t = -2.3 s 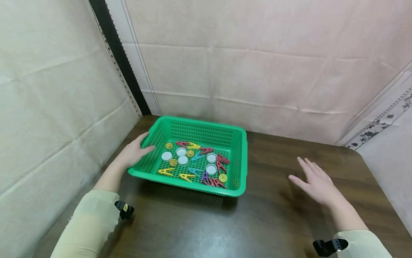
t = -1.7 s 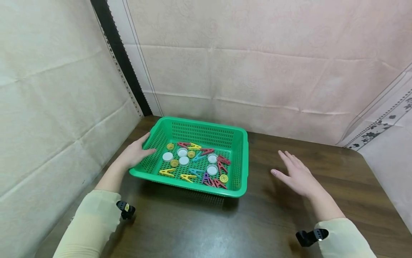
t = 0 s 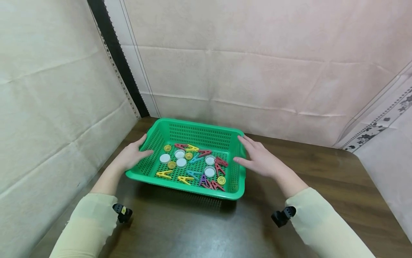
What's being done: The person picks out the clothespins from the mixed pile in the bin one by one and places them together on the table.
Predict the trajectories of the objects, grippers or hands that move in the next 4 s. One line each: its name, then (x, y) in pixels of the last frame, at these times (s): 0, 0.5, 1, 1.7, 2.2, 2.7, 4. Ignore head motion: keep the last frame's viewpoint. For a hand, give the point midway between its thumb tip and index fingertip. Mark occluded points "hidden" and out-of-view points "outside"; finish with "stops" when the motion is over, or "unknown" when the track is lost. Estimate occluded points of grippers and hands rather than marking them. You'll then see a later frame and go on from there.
right hand: (235, 148) (227, 145) (223, 143) (211, 142) (207, 136) (194, 139) (182, 129)

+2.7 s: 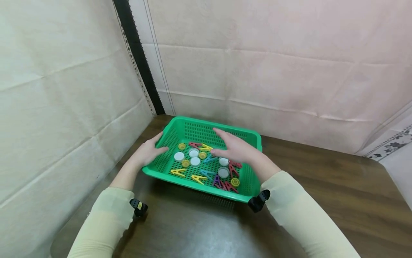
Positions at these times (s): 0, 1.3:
right hand: (210, 139) (198, 128)

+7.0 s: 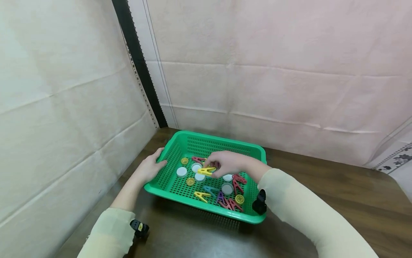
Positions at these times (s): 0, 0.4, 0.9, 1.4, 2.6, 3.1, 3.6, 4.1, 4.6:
yellow clothespin: (207, 171) (220, 169) (231, 167) (247, 166) (285, 169) (289, 179) (290, 185) stops
right hand: (206, 173) (219, 171) (232, 170) (246, 168) (284, 171) (288, 180) (288, 187) stops

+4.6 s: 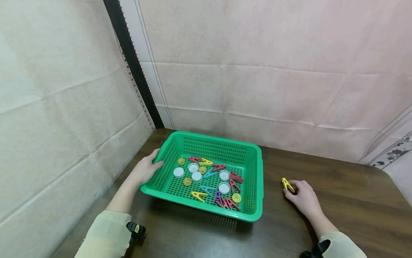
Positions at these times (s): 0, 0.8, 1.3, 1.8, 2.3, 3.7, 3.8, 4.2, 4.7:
right hand: (285, 187) (283, 187) (283, 187) (282, 189) (282, 188) (271, 157) (266, 155) (251, 152) (236, 153)

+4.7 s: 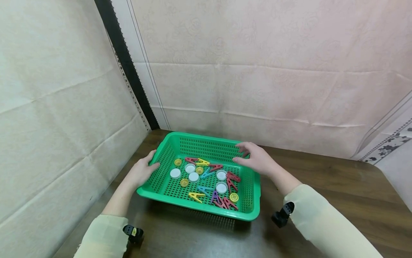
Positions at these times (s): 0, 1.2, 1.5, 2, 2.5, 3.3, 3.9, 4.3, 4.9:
right hand: (233, 152) (222, 148) (220, 145) (216, 144) (209, 147) (211, 151) (204, 163) (200, 170) (198, 176)

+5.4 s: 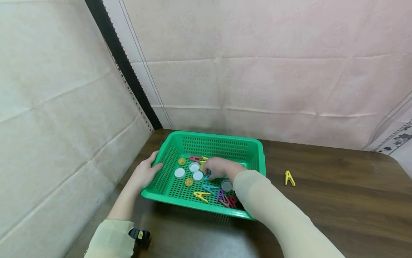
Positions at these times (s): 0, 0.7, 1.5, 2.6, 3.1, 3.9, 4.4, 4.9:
light blue clothespin: (207, 176) (204, 177) (211, 165) (248, 156) (273, 156) (300, 169) (313, 176) (314, 179)
right hand: (206, 179) (202, 179) (208, 166) (245, 156) (268, 156) (296, 167) (308, 174) (311, 178)

